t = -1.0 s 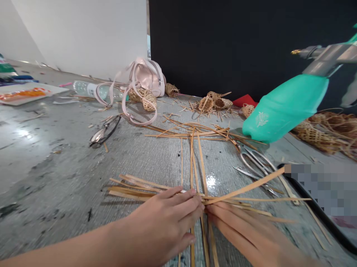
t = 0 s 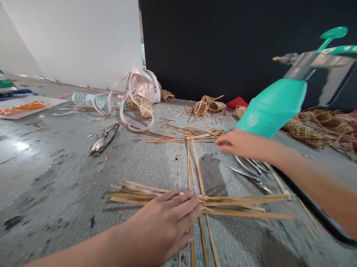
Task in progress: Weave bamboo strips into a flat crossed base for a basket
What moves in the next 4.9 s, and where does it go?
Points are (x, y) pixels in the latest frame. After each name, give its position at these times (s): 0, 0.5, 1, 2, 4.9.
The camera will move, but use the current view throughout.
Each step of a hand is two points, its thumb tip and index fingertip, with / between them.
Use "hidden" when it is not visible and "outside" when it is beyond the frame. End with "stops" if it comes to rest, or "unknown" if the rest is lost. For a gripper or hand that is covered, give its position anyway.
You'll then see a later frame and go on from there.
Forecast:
left hand: (199, 240)/(207, 212) (200, 240)/(207, 211) (198, 241)/(206, 212) (198, 239)/(206, 212) (179, 244)/(192, 207)

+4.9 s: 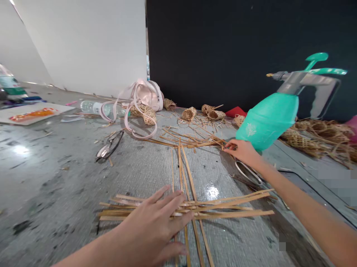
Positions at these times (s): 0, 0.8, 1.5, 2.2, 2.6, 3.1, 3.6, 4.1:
curved golden bamboo strip: hidden hidden (213, 118) (212, 121) (211, 126) (212, 131) (210, 137) (207, 139)
straight pale bamboo strip: hidden hidden (206, 121) (204, 120) (201, 124) (202, 130) (201, 136) (199, 141)
left hand: (183, 252)/(195, 215) (185, 262)/(195, 215) (187, 262)/(196, 215) (187, 260)/(195, 216) (182, 225)/(189, 208) (183, 230)/(191, 214) (184, 234)/(190, 221) (184, 231)/(191, 224)
right hand: (224, 146)/(224, 143) (203, 140)/(204, 138) (228, 136)/(226, 135) (229, 138)/(226, 134) (228, 138)/(224, 134) (226, 141)/(222, 137) (225, 144)/(220, 141) (222, 150)/(219, 151)

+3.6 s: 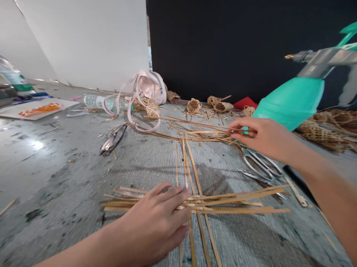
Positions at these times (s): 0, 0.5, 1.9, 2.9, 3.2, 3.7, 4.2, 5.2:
curved golden bamboo strip: (216, 128) (213, 131) (224, 134) (236, 122) (275, 104) (230, 183) (226, 188) (226, 189)
straight pale bamboo strip: (206, 128) (205, 133) (221, 154) stops
straight tan bamboo strip: hidden hidden (210, 138) (221, 144) (219, 149) stops
left hand: (189, 228)/(194, 215) (188, 225)/(196, 218) (187, 230)/(195, 220) (187, 230)/(194, 222) (188, 228)/(194, 222) (201, 203)/(202, 208) (211, 199)/(207, 196) (211, 199)/(206, 195)
right hand: (233, 136)/(227, 132) (229, 143)/(226, 144) (225, 132)/(228, 138) (228, 117)/(224, 118) (259, 117)/(256, 116) (232, 197)/(233, 195) (227, 198)/(226, 202) (228, 196)/(225, 199)

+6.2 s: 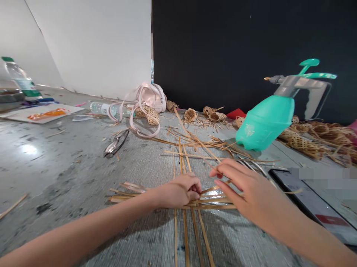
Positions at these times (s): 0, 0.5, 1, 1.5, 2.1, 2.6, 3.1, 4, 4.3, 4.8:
curved golden bamboo strip: (220, 163) (225, 208) (223, 212) (226, 197) (229, 202) (229, 201) (227, 204) (222, 224) (227, 220) (236, 217)
left hand: (204, 198)/(203, 194) (197, 196)/(201, 200) (196, 206)/(202, 200) (193, 203)/(201, 197) (193, 203)/(202, 198) (191, 201)/(201, 196) (192, 203)/(207, 200) (192, 204)/(203, 201) stops
right hand: (220, 179)/(214, 180) (226, 211)/(211, 208) (225, 212)/(209, 205) (228, 206)/(216, 198) (223, 199)/(218, 202) (230, 199)/(220, 204) (229, 195)/(223, 201) (236, 218)/(213, 210) (231, 211)/(218, 209) (228, 207)/(213, 198)

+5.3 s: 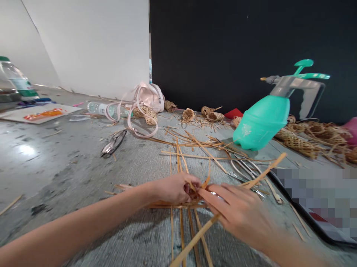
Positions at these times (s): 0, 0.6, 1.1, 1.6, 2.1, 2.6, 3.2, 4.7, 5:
curved golden bamboo strip: (229, 206) (229, 195) (210, 200) (202, 203) (201, 204) (201, 202) (200, 201) (198, 199) (199, 198)
left hand: (189, 204)/(196, 199) (189, 205)/(199, 200) (188, 204)/(200, 200) (187, 202)/(199, 202) (189, 198)/(203, 199) (178, 221)/(200, 197) (172, 233)/(196, 206) (176, 234)/(198, 207) (178, 227)/(197, 206)
right hand: (215, 199)/(201, 192) (227, 210)/(206, 208) (228, 217)/(210, 211) (220, 224)/(203, 215) (216, 230)/(203, 220) (216, 202)/(205, 201) (208, 209)/(208, 203) (212, 202)/(200, 204) (210, 200)/(202, 199)

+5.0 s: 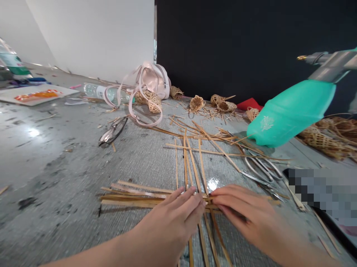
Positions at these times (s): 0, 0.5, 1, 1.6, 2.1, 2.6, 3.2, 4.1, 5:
left hand: (184, 233)/(206, 209) (187, 234)/(207, 208) (188, 241)/(208, 211) (194, 242)/(207, 208) (189, 237)/(209, 206) (203, 231)/(207, 204) (204, 237)/(202, 218) (199, 236)/(206, 213) (201, 234)/(207, 208)
right hand: (222, 204)/(213, 202) (226, 210)/(211, 205) (223, 210)/(209, 204) (215, 200)/(204, 200) (209, 193)/(213, 198) (212, 189)/(209, 193) (212, 188)/(207, 190) (217, 192)/(212, 193) (215, 205)/(208, 206)

